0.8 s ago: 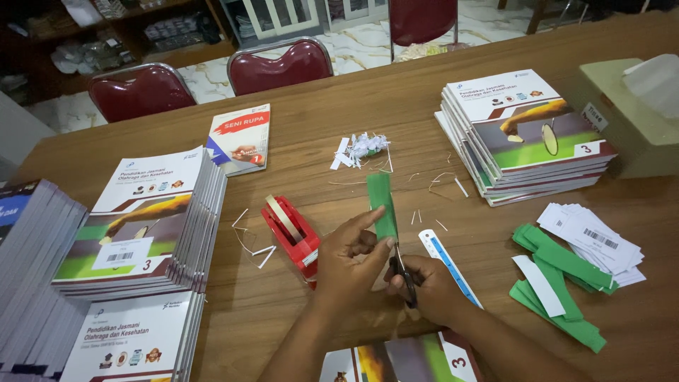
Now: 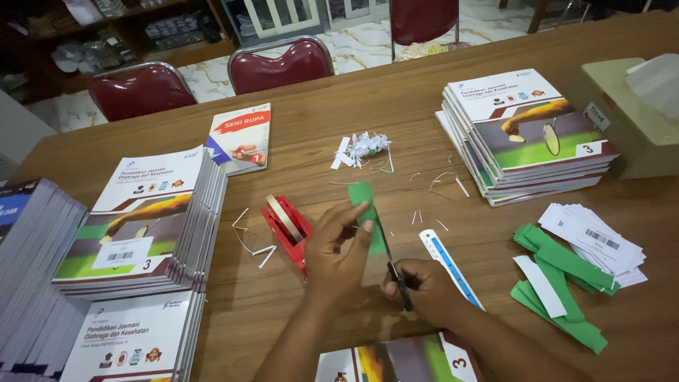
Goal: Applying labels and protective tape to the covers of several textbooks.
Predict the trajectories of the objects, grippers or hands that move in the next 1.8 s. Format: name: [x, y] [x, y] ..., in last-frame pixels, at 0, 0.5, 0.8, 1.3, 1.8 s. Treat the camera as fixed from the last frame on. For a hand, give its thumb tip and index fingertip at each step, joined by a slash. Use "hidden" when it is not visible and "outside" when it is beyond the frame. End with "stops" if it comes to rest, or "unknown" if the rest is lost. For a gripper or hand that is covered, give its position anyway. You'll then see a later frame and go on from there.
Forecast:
green paper strip: [367, 218] [381, 227] stops
left hand: [370, 228]/[368, 207] [379, 238]/[377, 214] [382, 240]/[380, 214] [381, 239]/[379, 214] [380, 240]/[375, 207]

